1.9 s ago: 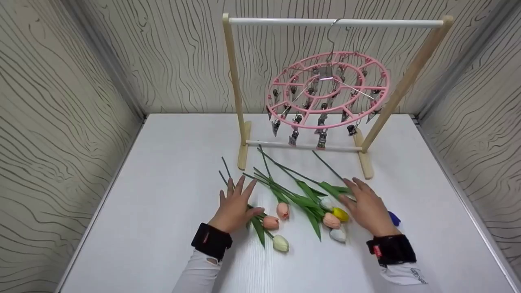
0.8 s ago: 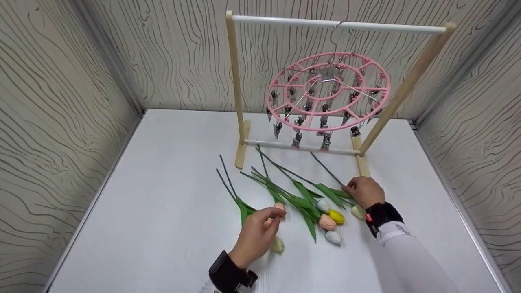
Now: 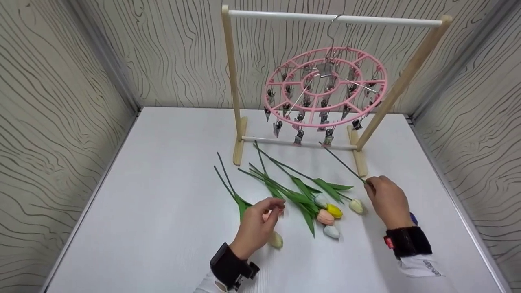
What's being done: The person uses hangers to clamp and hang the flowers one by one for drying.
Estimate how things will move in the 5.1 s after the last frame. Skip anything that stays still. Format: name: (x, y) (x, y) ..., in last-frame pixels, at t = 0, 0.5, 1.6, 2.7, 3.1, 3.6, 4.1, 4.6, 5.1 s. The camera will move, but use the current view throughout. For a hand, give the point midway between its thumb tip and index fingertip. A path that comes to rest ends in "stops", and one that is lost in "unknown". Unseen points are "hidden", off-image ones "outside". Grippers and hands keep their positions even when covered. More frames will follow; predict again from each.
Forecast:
blue tulip: (369, 185) (323, 187) (296, 183) (298, 166) (297, 161) (299, 153) (301, 150) stops
left hand: (290, 214) (301, 208) (300, 189) (297, 167) (297, 163) (299, 155) (301, 151) stops
right hand: (372, 193) (340, 208) (329, 211) (337, 149) (336, 152) (333, 145) (329, 145) stops

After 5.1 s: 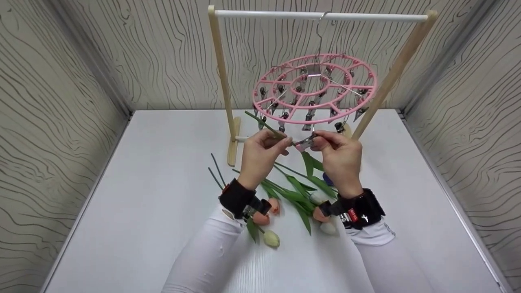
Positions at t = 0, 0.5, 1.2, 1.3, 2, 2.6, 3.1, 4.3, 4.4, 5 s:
blue tulip: (296, 146) (297, 148) (296, 144) (294, 143) (279, 136) (264, 125) stops
cream tulip: (309, 178) (309, 178) (309, 178) (309, 178) (309, 178) (309, 178) (309, 178) (321, 185) (326, 187) (349, 193)
left hand: (295, 147) (295, 146) (288, 143) (286, 141) (274, 137) (265, 154) (270, 192) (263, 214) (264, 212) (272, 210)
right hand: (320, 141) (317, 143) (316, 150) (317, 158) (327, 188) (335, 197) (336, 193) (346, 197) (348, 199) (371, 211)

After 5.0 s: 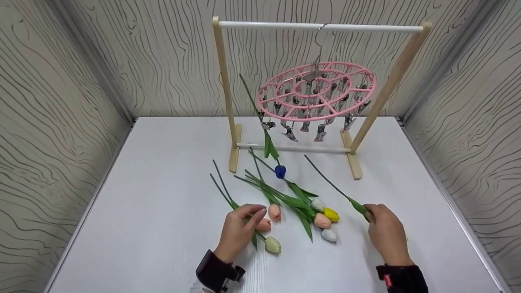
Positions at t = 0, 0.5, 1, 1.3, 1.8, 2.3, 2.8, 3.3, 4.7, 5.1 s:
cream tulip: (350, 199) (334, 205) (309, 218) (305, 216) (295, 204) (292, 195) (293, 179) (293, 168) (298, 153) (299, 152)
left hand: (273, 216) (288, 215) (305, 216) (303, 218) (299, 209) (297, 199) (296, 181) (294, 167) (297, 152) (298, 150)
right hand: (371, 218) (356, 222) (337, 234) (329, 233) (352, 156) (340, 134) (337, 143) (331, 148) (320, 148) (319, 148)

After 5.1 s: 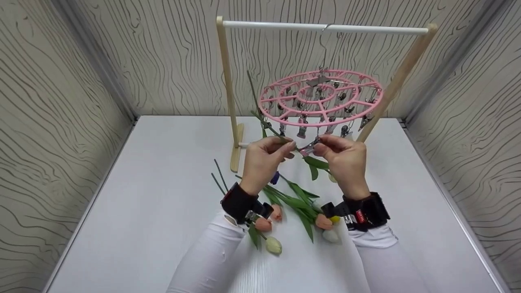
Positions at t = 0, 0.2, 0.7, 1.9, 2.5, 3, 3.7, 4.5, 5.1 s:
cream tulip: (301, 153) (302, 153) (300, 154) (284, 142) (278, 136) (288, 137) stops
left hand: (300, 151) (301, 150) (301, 150) (287, 140) (279, 140) (274, 170) (269, 215) (270, 223) (270, 219)
right hand: (322, 149) (321, 149) (319, 149) (329, 182) (332, 196) (328, 207) (310, 215) (296, 210) (303, 210)

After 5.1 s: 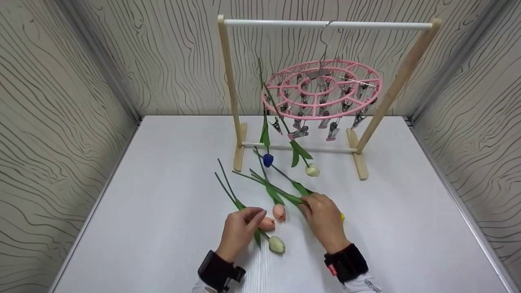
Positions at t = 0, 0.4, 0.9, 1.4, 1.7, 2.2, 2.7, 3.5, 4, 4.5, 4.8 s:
peach-pink tulip: (283, 194) (276, 200) (278, 210) (284, 204) (285, 195) (272, 187) (270, 180) (277, 171) (284, 169) (291, 163) (295, 155)
left hand: (273, 218) (274, 207) (280, 209) (291, 205) (291, 198) (281, 188) (278, 181) (279, 172) (284, 168) (289, 161) (293, 156)
right hand: (306, 209) (302, 219) (299, 228) (299, 228) (303, 208) (297, 162) (299, 141) (305, 142) (318, 143) (328, 142) (328, 141)

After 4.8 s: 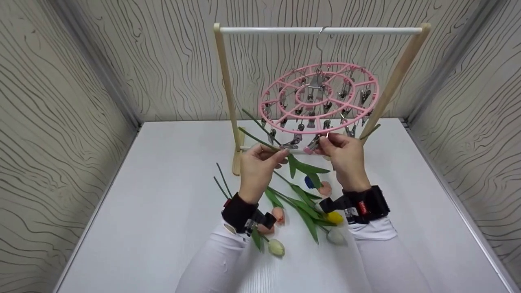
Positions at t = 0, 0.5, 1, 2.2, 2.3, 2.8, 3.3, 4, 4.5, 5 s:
peach-pink tulip: (293, 158) (302, 155) (304, 153) (287, 143) (285, 142) (280, 138) (272, 130) stops
left hand: (291, 159) (299, 154) (300, 151) (290, 142) (288, 140) (280, 135) (270, 143) (234, 191) (231, 196) (230, 196)
right hand: (325, 144) (323, 144) (322, 144) (325, 184) (328, 189) (337, 201) (344, 207) (354, 223) stops

